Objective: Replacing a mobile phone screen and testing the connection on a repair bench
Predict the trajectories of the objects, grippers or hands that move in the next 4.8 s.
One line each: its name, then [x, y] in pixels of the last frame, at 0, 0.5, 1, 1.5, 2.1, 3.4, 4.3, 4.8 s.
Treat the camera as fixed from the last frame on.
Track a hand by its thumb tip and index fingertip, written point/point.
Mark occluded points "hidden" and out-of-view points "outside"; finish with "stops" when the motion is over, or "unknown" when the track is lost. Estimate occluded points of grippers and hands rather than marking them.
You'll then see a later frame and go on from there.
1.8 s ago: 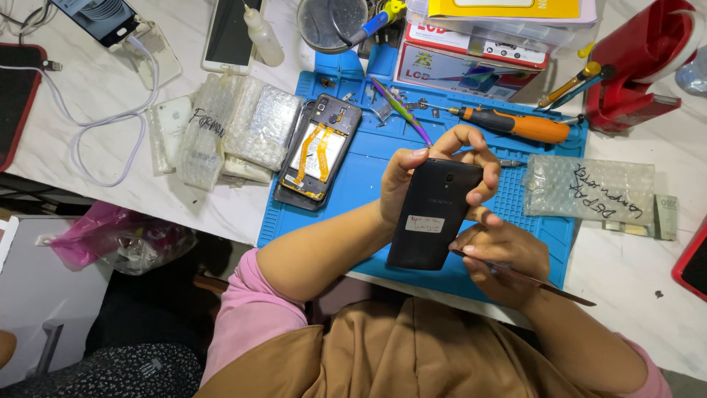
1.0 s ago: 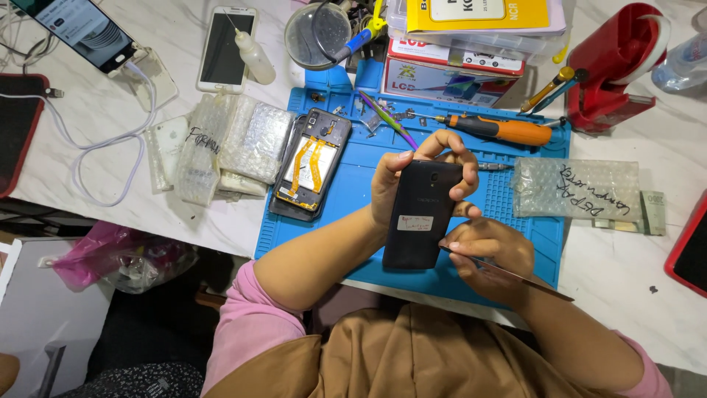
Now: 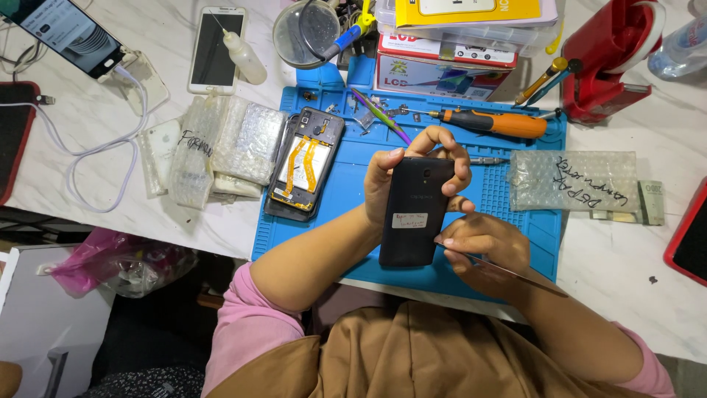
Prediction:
black phone body: [414, 212] [413, 200] [418, 197] [450, 185] [448, 180] [433, 155] [440, 161] [431, 151]
black phone back cover: [414, 212] [413, 200] [418, 197] [448, 185] [446, 181] [435, 154] [442, 159] [433, 149]
flat metal pry tool: [503, 269] [512, 248] [506, 242] [521, 196] [485, 218] [511, 203] [517, 247] [524, 254]
left hand: [399, 151]/[452, 144] [394, 138]/[432, 130] [402, 136]/[433, 130] [449, 134]/[438, 138] [455, 151]/[433, 151] [413, 117]/[396, 119] [471, 184]/[412, 93] [447, 164]/[402, 80]
right hand: [443, 250]/[443, 243] [459, 223]/[459, 218] [452, 220]/[454, 215] [469, 182]/[474, 181] [463, 195]/[465, 199] [477, 179]/[482, 184] [479, 207]/[482, 203] [486, 217]/[494, 218]

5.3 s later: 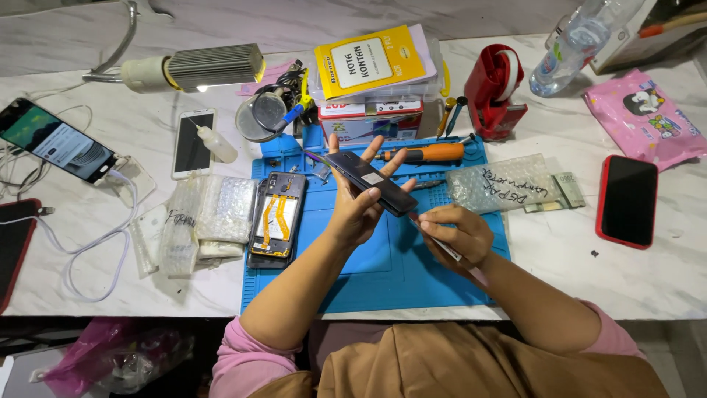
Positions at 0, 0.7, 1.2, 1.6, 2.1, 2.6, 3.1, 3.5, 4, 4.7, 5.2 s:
black phone body: [371, 185] [391, 207] [373, 189] [403, 216] [392, 216] [382, 207] [348, 181] [375, 194] [415, 244] [421, 248] [423, 235]
black phone back cover: [371, 182] [391, 203] [343, 198] [371, 214] [476, 147] [406, 197] [374, 254] [374, 254] [374, 254] hidden hidden
flat metal pry tool: [452, 253] [457, 219] [448, 261] [461, 252] [524, 178] [456, 179] [432, 201] [472, 164] [453, 192] [461, 190] [468, 189]
silver precision screwdriver: [429, 184] [429, 184] [429, 184] [429, 184] [429, 184] [429, 184] [429, 184] [429, 184] [429, 184] [449, 170] [431, 184]
left hand: [382, 193]/[330, 136] [409, 230]/[353, 143] [381, 202]/[342, 133] [407, 230]/[386, 147] [374, 184]/[420, 161] [337, 175]/[402, 152] [306, 158]/[343, 125] [355, 169]/[357, 151] [399, 260]/[416, 211] [402, 274]/[414, 223] [408, 257]/[412, 212]
right hand: [424, 227]/[420, 226] [425, 204]/[424, 195] [423, 241]/[421, 240] [449, 241]/[423, 204] [483, 163]/[497, 154] [431, 194]/[438, 178] [423, 224]/[418, 220] [473, 188]/[459, 188] [462, 192]/[454, 181] [442, 176]/[457, 157] [435, 187]/[449, 173]

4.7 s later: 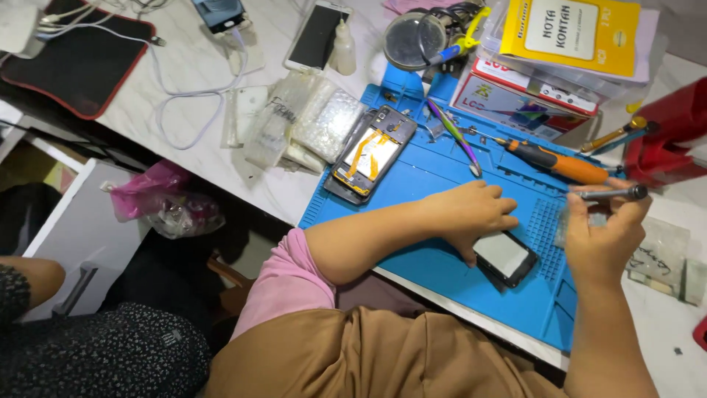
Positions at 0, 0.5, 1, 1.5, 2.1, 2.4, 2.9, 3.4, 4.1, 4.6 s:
black phone body: [500, 253] [510, 242] [508, 241] [508, 241] [502, 239] [499, 239] [499, 238] [500, 238] [505, 247] [509, 240]
silver precision screwdriver: [605, 195] [599, 201] [601, 206] [584, 209] [569, 204] [562, 203] [565, 201] [566, 200] [565, 208] [579, 203]
left hand: [465, 267]/[507, 225] [480, 254]/[511, 214] [469, 249]/[509, 208] [468, 250]/[505, 210] [452, 236]/[484, 200] [454, 236]/[488, 194] [456, 235]/[489, 195] [461, 238]/[491, 197] [533, 217]/[524, 208] [529, 212]/[541, 210]
right hand: [575, 195]/[613, 184] [573, 204]/[621, 201] [575, 214]/[623, 216] [566, 217]/[611, 217] [536, 221]/[583, 209] [528, 216]/[566, 205] [525, 211]/[561, 201] [524, 207]/[555, 193] [525, 214]/[544, 206] [536, 208]/[562, 200]

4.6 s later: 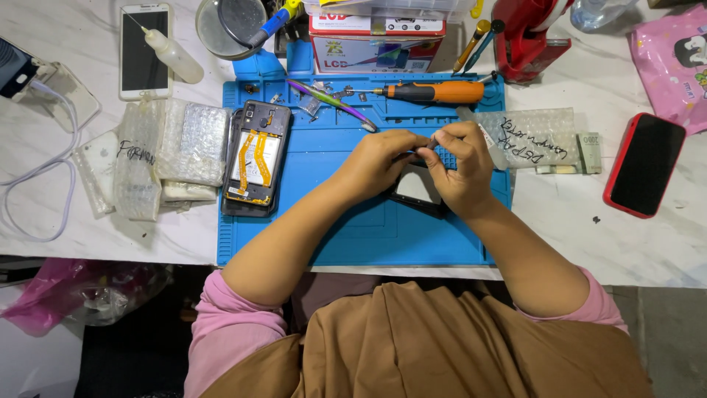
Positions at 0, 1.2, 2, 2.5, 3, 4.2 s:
black phone body: [418, 186] [425, 189] [437, 200] [434, 199] [423, 197] [423, 197]
silver precision screwdriver: [429, 145] [463, 128] [483, 119] [493, 82] [461, 60] [542, 27]
red tape dispenser: [531, 38] [531, 38] [531, 38] [531, 38] [531, 38] outside
left hand: [418, 154]/[426, 150] [419, 207]/[418, 166] [432, 207]/[434, 172] [434, 191]/[435, 171] [329, 71]/[304, 40] [346, 77]/[321, 44]
right hand: [421, 149]/[437, 134] [445, 136]/[492, 103] [464, 126]/[519, 82] [468, 93]/[523, 58] [443, 76]/[448, 62] [509, 40]/[526, 27]

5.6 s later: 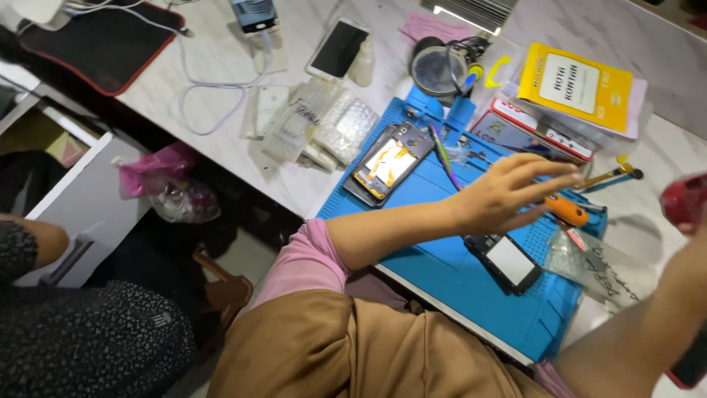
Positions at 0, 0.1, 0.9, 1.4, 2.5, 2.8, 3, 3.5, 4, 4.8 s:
silver precision screwdriver: hidden hidden [529, 259] [636, 283] [536, 243] stops
red tape dispenser: [643, 213] [641, 224] [125, 77] [151, 66] hidden hidden hidden hidden hidden hidden
folded banknotes: [690, 314] [690, 314] [690, 314] [690, 314] [690, 314] [690, 314] [690, 314] [690, 314] [661, 312] outside
left hand: [550, 206]/[574, 181] [574, 254]/[599, 207] [165, 120]/[136, 112] [136, 105]/[116, 78] [548, 199]/[572, 202] [536, 193]/[547, 195] [532, 192]/[545, 192] [526, 192]/[541, 192] [531, 182]/[544, 183] [526, 179]/[539, 180]

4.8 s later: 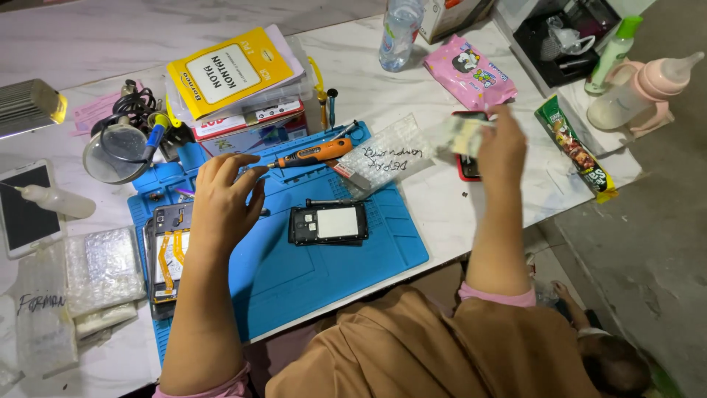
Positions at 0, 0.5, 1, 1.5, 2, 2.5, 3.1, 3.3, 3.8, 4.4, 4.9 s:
black phone body: [328, 223] [328, 223] [328, 223] [328, 223] [328, 223] [328, 223] [338, 225] [343, 224] [349, 223] [347, 222] [343, 225]
flat metal pry tool: [348, 174] [348, 174] [348, 174] [348, 174] [348, 174] [338, 175] [331, 164] [329, 156] hidden hidden hidden
bubble wrap pouch with handwriting: [383, 156] [383, 156] [413, 150] [410, 147] [400, 155] [416, 155] stops
folded banknotes: [464, 135] [509, 136] stops
left hand: [259, 178]/[265, 172] [262, 177]/[268, 171] [259, 181]/[265, 174] [259, 183]/[263, 175] [249, 183]/[251, 177] [265, 209]/[269, 195] [328, 246]/[311, 198] [334, 224]/[316, 180] [343, 216]/[329, 168] [329, 212]/[325, 180] [326, 201]/[324, 170]
right hand: [486, 130]/[489, 114] [440, 154]/[434, 120] [437, 175]/[436, 141] [412, 170]/[425, 144] [393, 166]/[399, 144] [347, 191]/[344, 169] [327, 196]/[330, 191] [324, 175]/[326, 177] [337, 166]/[338, 171] [336, 173]/[338, 171] [333, 178]/[337, 174]

